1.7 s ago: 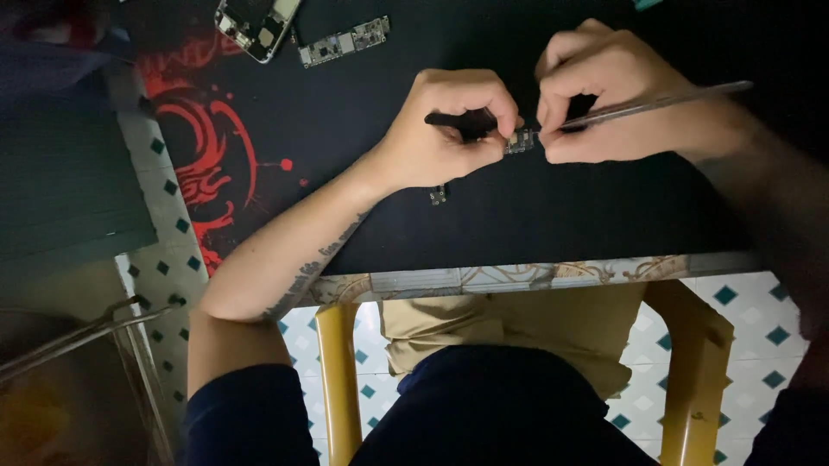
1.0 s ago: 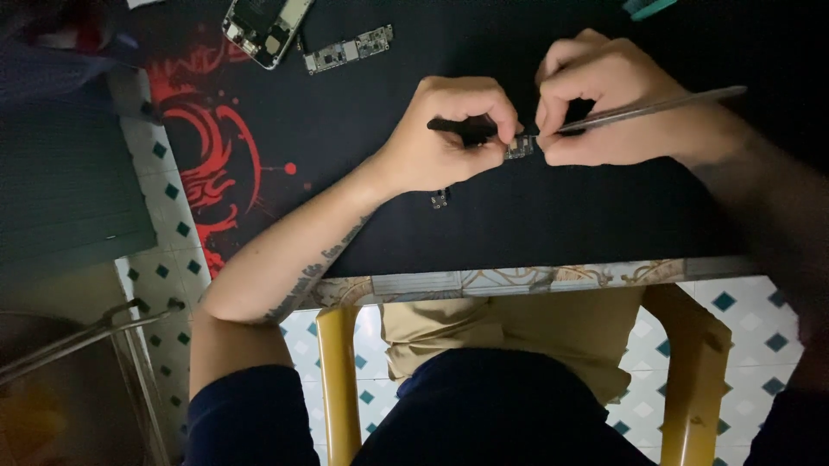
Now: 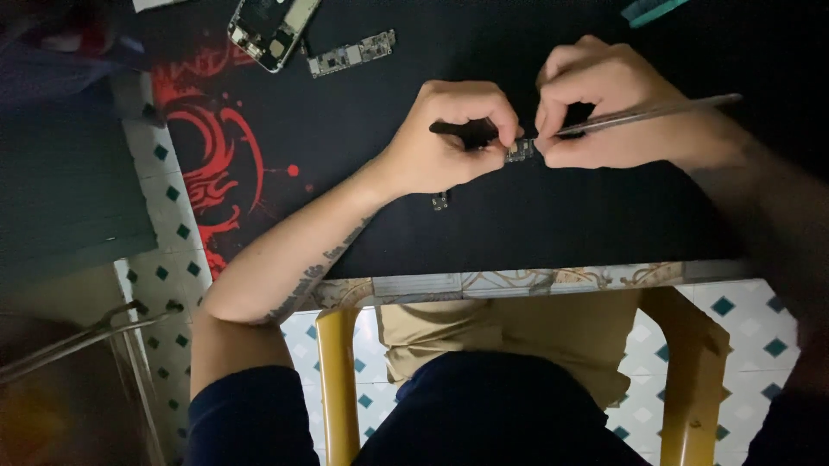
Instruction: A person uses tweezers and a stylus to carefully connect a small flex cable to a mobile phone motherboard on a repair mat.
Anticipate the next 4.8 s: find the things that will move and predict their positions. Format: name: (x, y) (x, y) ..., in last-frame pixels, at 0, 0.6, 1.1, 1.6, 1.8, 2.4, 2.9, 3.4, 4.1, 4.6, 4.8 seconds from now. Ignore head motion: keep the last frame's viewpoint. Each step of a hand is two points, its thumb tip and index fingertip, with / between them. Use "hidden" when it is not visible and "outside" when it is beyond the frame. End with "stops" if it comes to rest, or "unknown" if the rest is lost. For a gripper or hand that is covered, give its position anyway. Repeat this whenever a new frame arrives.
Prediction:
right hand: (546, 147)/(554, 143) (550, 145)/(561, 131) (550, 150)/(567, 143) (552, 151)/(561, 140) (551, 148)/(567, 142) stops

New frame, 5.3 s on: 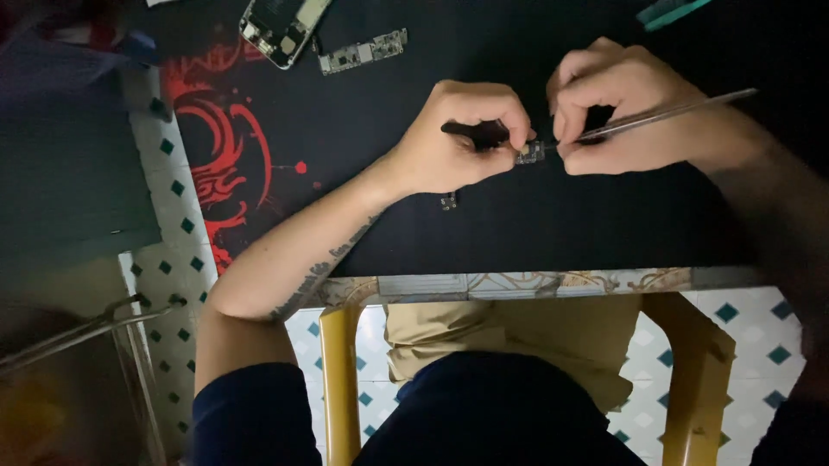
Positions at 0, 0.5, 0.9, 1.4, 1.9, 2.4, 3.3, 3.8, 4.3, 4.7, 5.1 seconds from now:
right hand: (566, 154)/(576, 151) (564, 157)/(581, 151) (564, 150)/(581, 143) (563, 148)/(582, 141) (565, 149)/(579, 138) (562, 151)/(575, 140) (560, 153)/(571, 145) (561, 149)/(571, 138) stops

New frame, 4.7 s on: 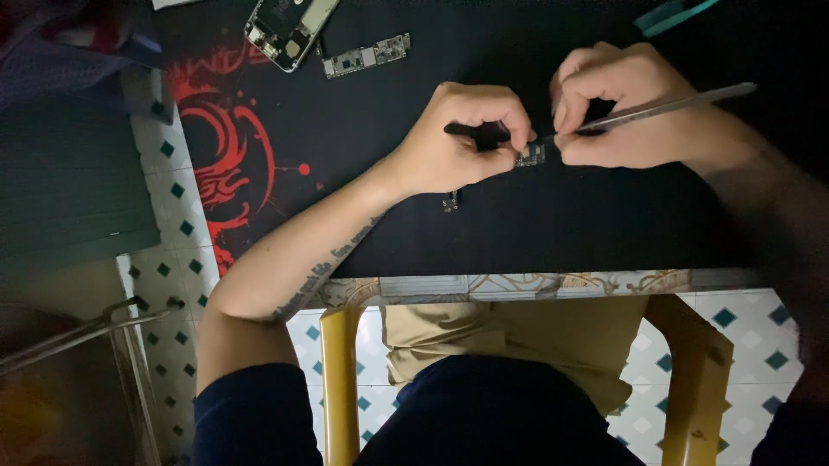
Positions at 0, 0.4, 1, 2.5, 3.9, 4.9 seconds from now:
L-shaped phone motherboard: (528, 155) (528, 155) (528, 157) (528, 158) (500, 162) (500, 162)
black tweezers: (474, 132) (474, 130) (475, 134) (476, 133) (454, 113) (463, 120)
long silver metal stylus tool: (650, 111) (650, 110) (653, 112) (650, 119) (651, 106) (609, 126)
left hand: (520, 146)/(520, 152) (518, 144)/(518, 152) (520, 147)/(519, 155) (523, 149)/(520, 157) (514, 101)/(512, 91) (523, 115)/(517, 109)
right hand: (561, 146)/(572, 135) (562, 144)/(574, 136) (563, 151)/(574, 140) (561, 153)/(576, 147) (544, 90)/(540, 98) (532, 119)/(539, 95)

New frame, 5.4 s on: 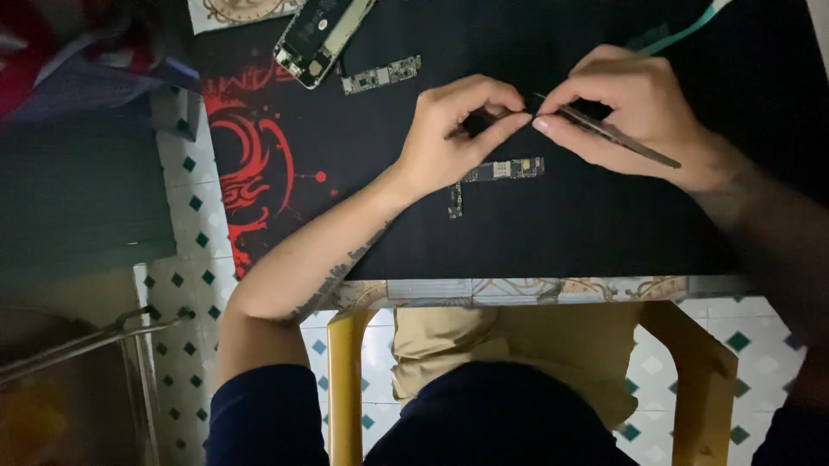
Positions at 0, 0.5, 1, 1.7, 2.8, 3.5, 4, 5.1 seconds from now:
black tweezers: (477, 120) (477, 120) (481, 128) (488, 128) (484, 130) (479, 117) (479, 116) (494, 129)
long silver metal stylus tool: (609, 132) (611, 135) (605, 132) (614, 144) (624, 139) (623, 137) (617, 138) (609, 137)
small black flex cable: (531, 114) (532, 109) (535, 116) (537, 122) (539, 126) (539, 118) (536, 117) (539, 131)
left hand: (526, 119)/(521, 113) (525, 118)/(522, 111) (528, 133)/(528, 125) (537, 139)/(532, 127) (535, 140)/(528, 133) (529, 123)/(520, 121) (527, 122)/(518, 119) (536, 144)/(532, 126)
right hand: (535, 121)/(542, 107) (540, 121)/(542, 110) (537, 122)/(545, 109) (537, 130)/(546, 119) (538, 138)/(554, 129) (535, 128)/(553, 126) (538, 132)/(549, 126) (537, 144)/(551, 138)

